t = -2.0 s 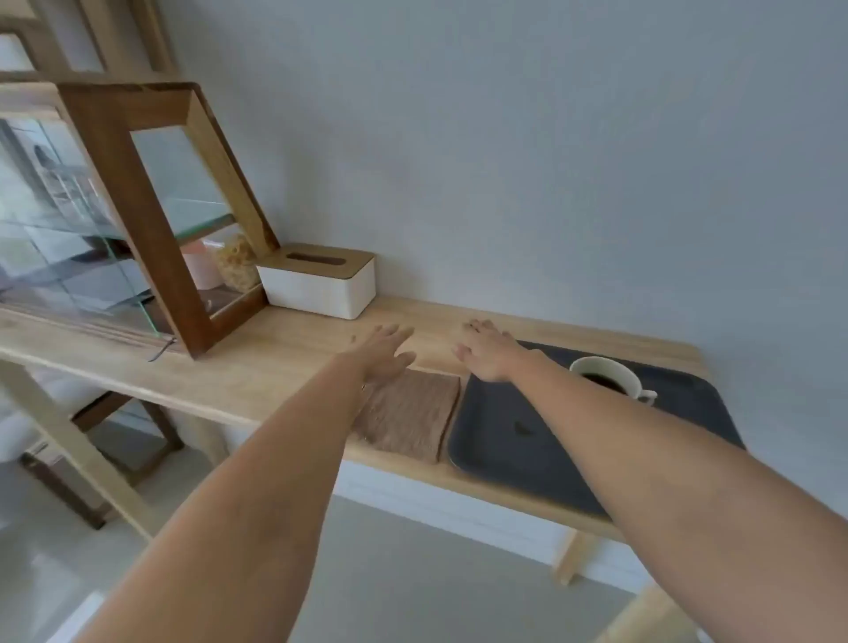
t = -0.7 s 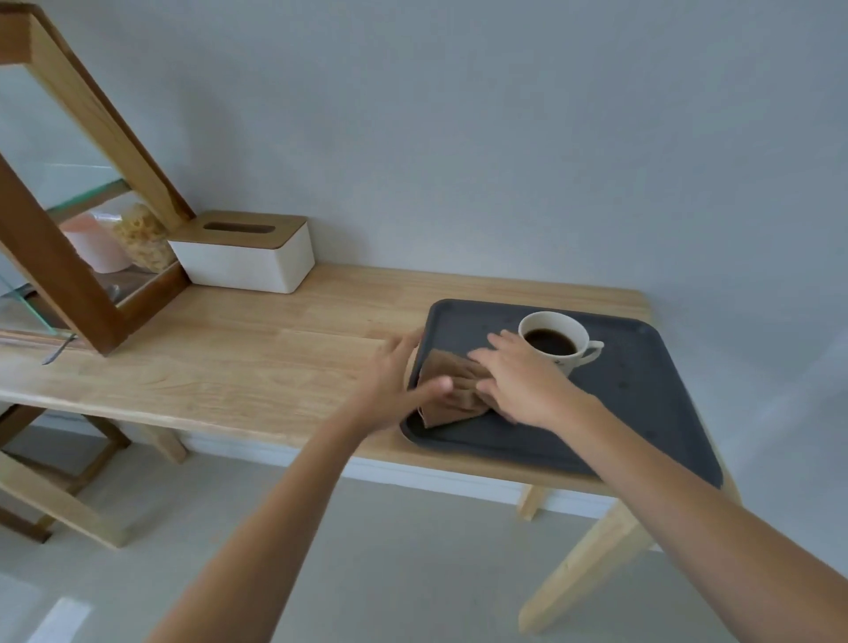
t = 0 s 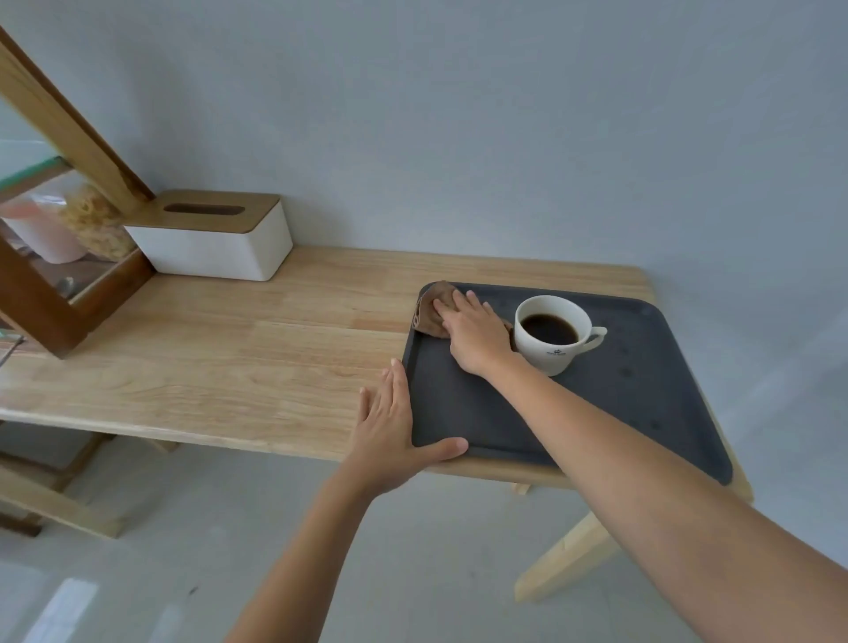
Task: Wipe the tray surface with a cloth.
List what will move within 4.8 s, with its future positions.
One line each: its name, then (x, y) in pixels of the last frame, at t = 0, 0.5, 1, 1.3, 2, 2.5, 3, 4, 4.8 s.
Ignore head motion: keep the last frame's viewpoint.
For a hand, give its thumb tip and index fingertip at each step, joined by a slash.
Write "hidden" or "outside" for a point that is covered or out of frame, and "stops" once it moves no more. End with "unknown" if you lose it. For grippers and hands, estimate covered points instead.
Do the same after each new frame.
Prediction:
brown cloth: (447, 313) (448, 342) (574, 418) (617, 417) (596, 418) (633, 410) (639, 396) (639, 396) (630, 388)
white coffee cup: (551, 335) (551, 335) (551, 335) (551, 335) (551, 335) (551, 335) (551, 335) (465, 285) (456, 285)
left hand: (466, 437)/(395, 357) (465, 434)/(392, 352) (466, 437)/(398, 352) (467, 438)/(400, 353) (467, 438)/(406, 348) (529, 429)/(425, 347) (542, 388)/(455, 318) (466, 302)/(451, 264) (462, 379)/(412, 352)
right hand: (455, 326)/(439, 296) (451, 364)/(428, 334) (588, 430)/(552, 406) (603, 429)/(595, 425) (606, 426)/(587, 396) (621, 407)/(627, 364) (636, 335)/(619, 311) (513, 280)/(487, 269) (628, 404)/(626, 354)

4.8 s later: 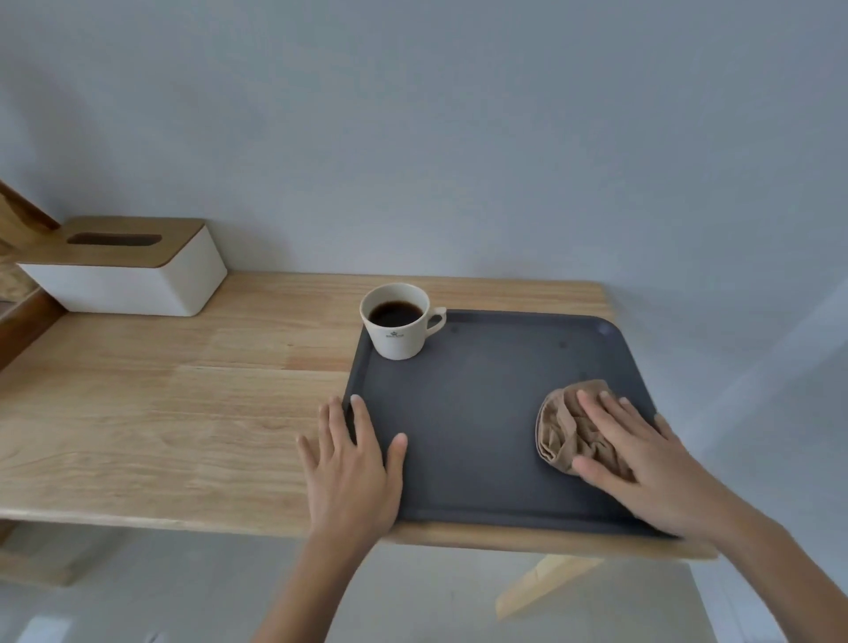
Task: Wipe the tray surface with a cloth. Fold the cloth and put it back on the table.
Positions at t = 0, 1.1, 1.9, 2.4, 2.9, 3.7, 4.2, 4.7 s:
brown cloth: (586, 430) (467, 340) (485, 418) (490, 367) (547, 347) (544, 377) (561, 442) (571, 418)
left hand: (399, 432)/(350, 398) (406, 437)/(360, 395) (405, 439)/(359, 397) (406, 436)/(357, 396) (406, 435)/(358, 394) (404, 435)/(358, 395) (515, 398)/(491, 372) (552, 382)/(530, 371)
right hand: (580, 457)/(580, 391) (468, 350)/(449, 326) (483, 437)/(457, 404) (471, 381)/(471, 352) (535, 347)/(529, 327) (534, 386)/(525, 360) (592, 446)/(594, 434) (590, 433)/(582, 421)

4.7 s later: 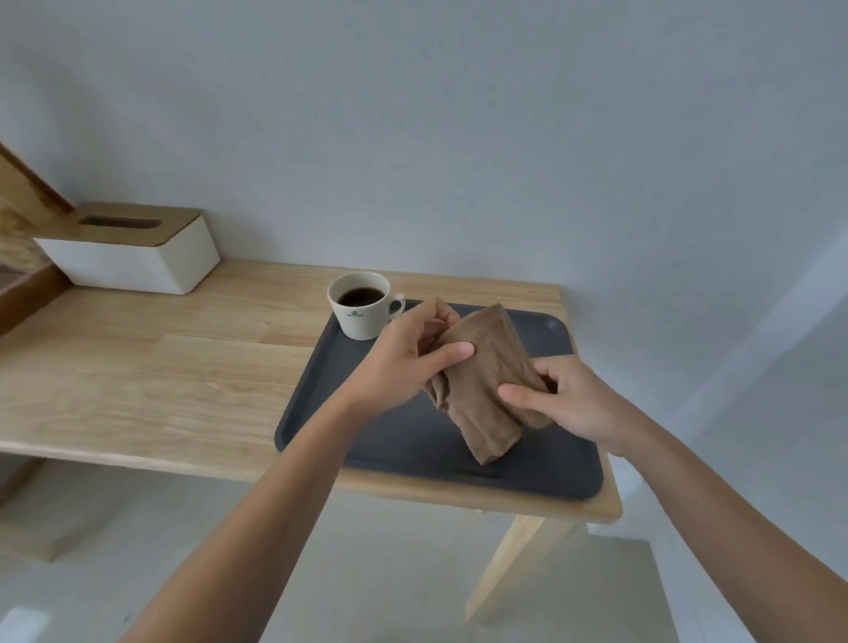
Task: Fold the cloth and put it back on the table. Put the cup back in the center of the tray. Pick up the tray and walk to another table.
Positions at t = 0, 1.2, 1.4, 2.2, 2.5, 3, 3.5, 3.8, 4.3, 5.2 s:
brown cloth: (486, 381) (227, 390) (230, 386) (230, 386) (230, 386) (230, 386) (230, 386) (230, 386) (230, 386) hidden
white coffee cup: (360, 305) (360, 305) (360, 305) (380, 314) (424, 332) (442, 343) (438, 343) (456, 346) (573, 363) outside
dark gray tray: (444, 391) (444, 391) (444, 391) (444, 391) (444, 391) (444, 391) (442, 391) (454, 396) (546, 422) outside
left hand: (467, 346)/(453, 338) (194, 428)/(219, 367) (186, 426)/(214, 358) (350, 328)/(354, 295) (396, 342)/(398, 309) (415, 354)/(409, 317) (327, 340)/(318, 344) (345, 335)/(337, 331) (448, 321)/(446, 310) outside
right hand: (498, 391)/(501, 387) (226, 422)/(271, 354) (237, 380)/(271, 341) (428, 318)/(409, 307) (477, 336)/(460, 326) (500, 343)/(487, 326) (566, 378)/(576, 365) (590, 380)/(594, 374) (739, 453)/(750, 436) unknown

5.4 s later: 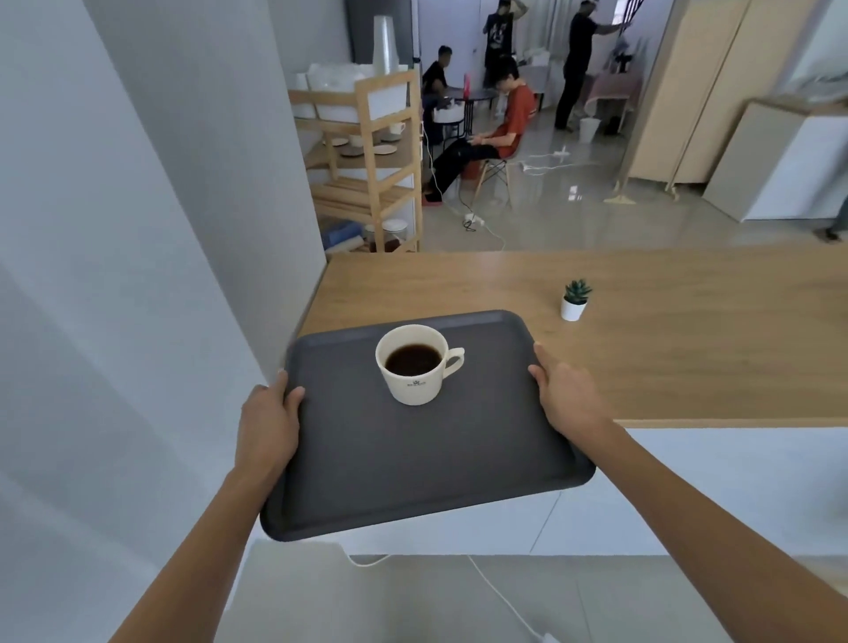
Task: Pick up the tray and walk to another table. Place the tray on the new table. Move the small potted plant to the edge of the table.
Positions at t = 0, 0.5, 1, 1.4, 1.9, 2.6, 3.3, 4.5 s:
white coffee cup: (412, 365) (447, 324) (457, 316) stops
dark gray tray: (420, 420) (445, 365) (455, 350) stops
small succulent in white pot: (575, 301) (575, 301) (575, 301) (575, 301) (575, 301) (575, 301) (575, 301) (399, 237)
left hand: (293, 388)/(285, 375) (363, 325)/(355, 315) (385, 318)/(377, 312) (391, 319)/(381, 314) (390, 319)/(381, 314) (391, 319)/(381, 313) (532, 269)/(537, 266) (384, 229)/(394, 233)
right hand: (536, 363)/(537, 342) (534, 337)/(541, 323) (533, 328)/(539, 317) (535, 326)/(541, 314) (536, 327)/(540, 314) (536, 326)/(540, 313) (611, 316)/(598, 320) (413, 231)/(406, 236)

